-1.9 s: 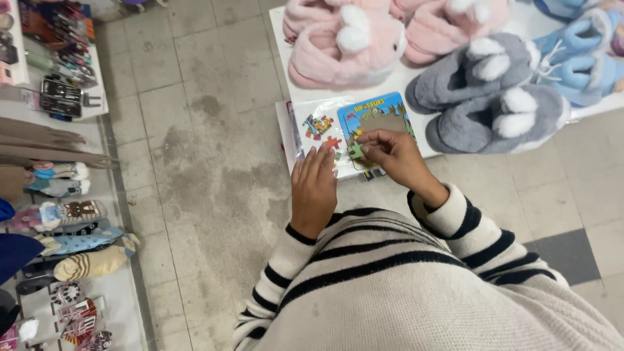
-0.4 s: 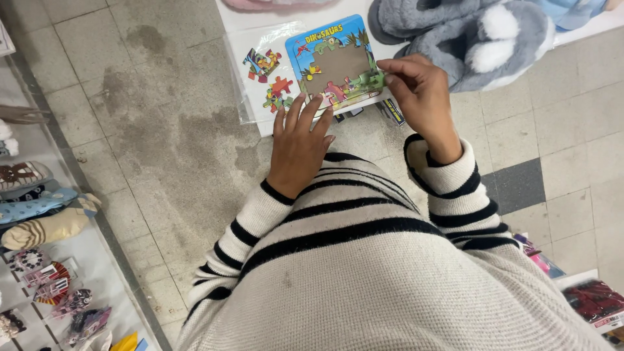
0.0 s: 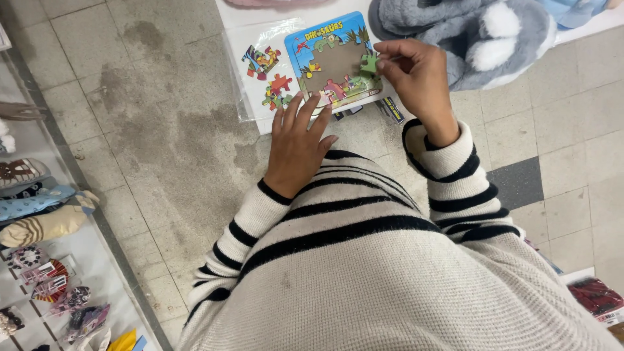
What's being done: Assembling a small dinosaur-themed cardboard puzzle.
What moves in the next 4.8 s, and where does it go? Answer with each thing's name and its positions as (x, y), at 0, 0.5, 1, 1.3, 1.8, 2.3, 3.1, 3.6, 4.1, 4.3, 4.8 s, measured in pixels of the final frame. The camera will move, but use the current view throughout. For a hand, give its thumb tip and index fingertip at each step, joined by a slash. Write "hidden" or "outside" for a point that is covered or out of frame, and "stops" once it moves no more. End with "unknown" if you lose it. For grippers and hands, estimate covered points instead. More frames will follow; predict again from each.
green jigsaw piece: (370, 63) (361, 52) (359, 47) (359, 47) (356, 40) (355, 45) (351, 48) (349, 47) (351, 51) (352, 51) (348, 74)
left hand: (334, 139)/(328, 107) (363, 115)/(361, 75) (366, 101)/(357, 67) (364, 97)/(355, 66) (362, 97)/(356, 64) (359, 94)/(355, 69) (355, 87)/(351, 73) (353, 84)/(352, 71) (354, 89)/(351, 76) (355, 93)/(350, 76) (308, 131)/(300, 107)
right hand: (379, 64)/(377, 48) (370, 46)/(365, 35) (367, 36)/(359, 28) (368, 35)/(357, 27) (370, 68)/(358, 57) (374, 87)/(359, 65) (369, 58)/(354, 39) (367, 81)/(351, 62) (374, 92)/(359, 76) (374, 94)/(359, 80) (348, 121)/(328, 103)

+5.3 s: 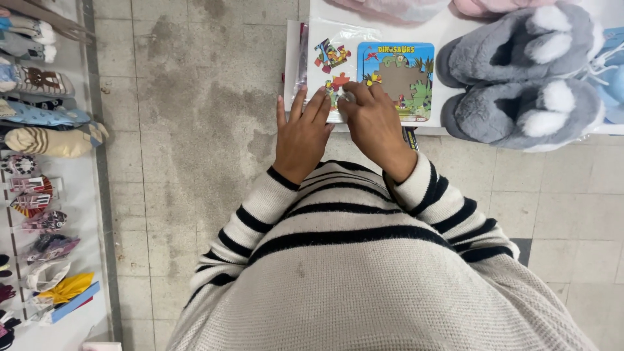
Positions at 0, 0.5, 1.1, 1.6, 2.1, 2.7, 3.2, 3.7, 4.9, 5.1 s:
green jigsaw piece with red and blue tabs: (331, 94) (331, 94) (326, 99) (327, 105) (333, 105) (421, 84) (408, 88) (412, 85) (426, 85) (433, 88)
left hand: (333, 128)/(328, 98) (329, 109)/(316, 93) (320, 107)/(310, 92) (326, 121)/(319, 102) (325, 107)/(319, 105) (363, 109)/(364, 97) (370, 127)/(375, 112) (355, 118)/(370, 112) (378, 128)/(394, 113) (372, 119)/(388, 104)
right hand: (351, 112)/(341, 103) (339, 117)/(337, 100) (339, 116)/(338, 97) (337, 118)/(338, 98) (344, 124)/(338, 95) (430, 82)/(426, 80) (415, 90)/(414, 84) (419, 94)/(419, 86) (436, 84)/(436, 77) (440, 83)/(438, 77)

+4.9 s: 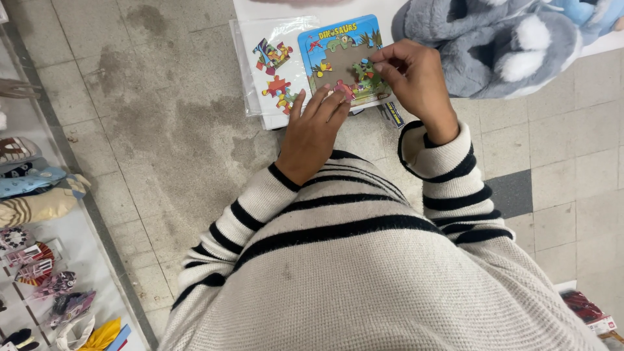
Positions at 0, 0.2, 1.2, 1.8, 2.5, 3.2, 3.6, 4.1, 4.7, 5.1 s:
green jigsaw piece with red and blue tabs: (364, 70) (371, 73) (365, 69) (362, 71) (369, 89) (355, 90) (340, 72) (338, 69) (335, 63) (341, 62)
left hand: (332, 122)/(345, 104) (324, 115)/(336, 97) (346, 102)/(330, 61) (358, 133)/(363, 97) (360, 119)/(362, 102) (343, 107)/(334, 77) (338, 105)/(333, 76) (333, 101)/(334, 77) (329, 96)/(332, 71) (335, 95)/(336, 66)
right hand: (378, 66)/(377, 59) (382, 64)/(378, 58) (370, 61)/(369, 52) (366, 62)/(361, 57) (373, 75)/(367, 71) (367, 97)/(365, 81) (352, 81)/(351, 64) (346, 93)/(344, 73) (342, 84)/(343, 70) (356, 96)/(360, 67)

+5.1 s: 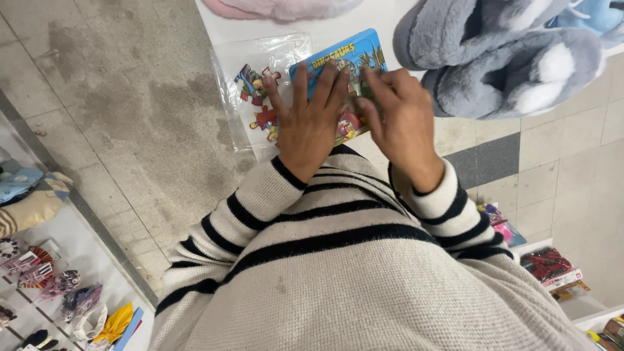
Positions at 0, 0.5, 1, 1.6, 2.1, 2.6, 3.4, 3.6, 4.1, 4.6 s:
green jigsaw piece with red and blue tabs: (349, 73) (362, 75) stops
left hand: (340, 103)/(343, 72) (356, 111)/(351, 73) (357, 106)/(353, 67) (347, 146)/(340, 115) (340, 151)/(349, 130) (339, 144)/(342, 126) (338, 141)/(342, 124) (341, 136)/(339, 123) (370, 125)/(354, 116) (371, 113)/(364, 84)
right hand: (364, 105)/(369, 75) (379, 137)/(383, 108) (383, 132)/(388, 105) (391, 118)/(390, 104) (384, 132)/(379, 120) (378, 137)/(376, 118) (382, 131)/(381, 116) (384, 121)/(382, 110) (370, 92)/(387, 74) (375, 91)/(394, 74)

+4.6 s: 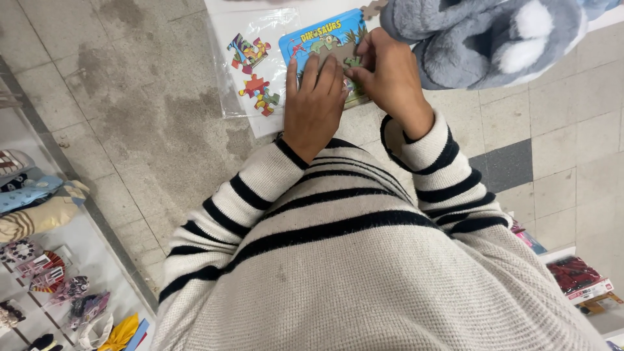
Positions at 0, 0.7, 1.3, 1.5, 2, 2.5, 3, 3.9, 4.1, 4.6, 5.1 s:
green jigsaw piece: (352, 62) (366, 69) (362, 68) (361, 66) (363, 68) (363, 66) (361, 69) (366, 75) (365, 78) (356, 75) (361, 73)
left hand: (346, 93)/(337, 64) (355, 120)/(364, 94) (354, 119)/(361, 92) (355, 119)/(362, 93) (354, 121)/(363, 94) (355, 120)/(362, 94) (364, 132)/(364, 93) (372, 136)/(368, 89) (369, 135)/(367, 90) (370, 135)/(366, 90) (374, 139)/(364, 92)
right hand: (350, 71)/(366, 53) (370, 56)/(367, 54) (366, 58)/(359, 56) (366, 61)/(359, 54) (376, 75)/(371, 66) (375, 68)/(370, 48) (361, 66)/(364, 51) (362, 64)/(356, 57) (362, 66)/(357, 61) (360, 70)/(359, 58) (367, 76)/(359, 61)

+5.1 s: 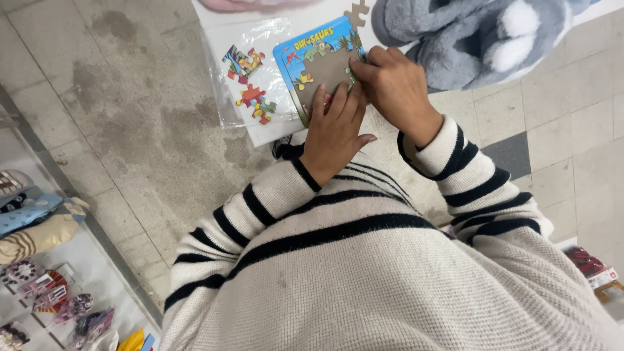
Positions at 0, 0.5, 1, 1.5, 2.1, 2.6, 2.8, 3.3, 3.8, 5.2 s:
green jigsaw piece: (353, 73) (368, 87) (368, 87) (368, 87) (368, 87) (368, 87) (368, 87) (368, 87) hidden hidden
green jigsaw piece with red and blue tabs: (357, 14) hidden hidden hidden (342, 102) (343, 78) (339, 81) (342, 80) (344, 93) (330, 76)
left hand: (374, 139)/(361, 94) (374, 143)/(368, 96) (373, 147)/(369, 100) (373, 148)/(369, 107) (328, 111)/(330, 105) (326, 111)/(323, 80) (323, 103)/(323, 71) (326, 101)/(320, 73) (319, 103)/(321, 97) (315, 87)/(319, 61)
right hand: (363, 78)/(354, 64) (372, 13)/(374, 7) (374, 40)/(374, 23) (378, 27)/(379, 19) (361, 108)/(358, 82) (355, 74)/(350, 55) (346, 78)/(344, 66) (353, 82)/(349, 62) (355, 99)/(361, 77) (341, 97)/(336, 85)

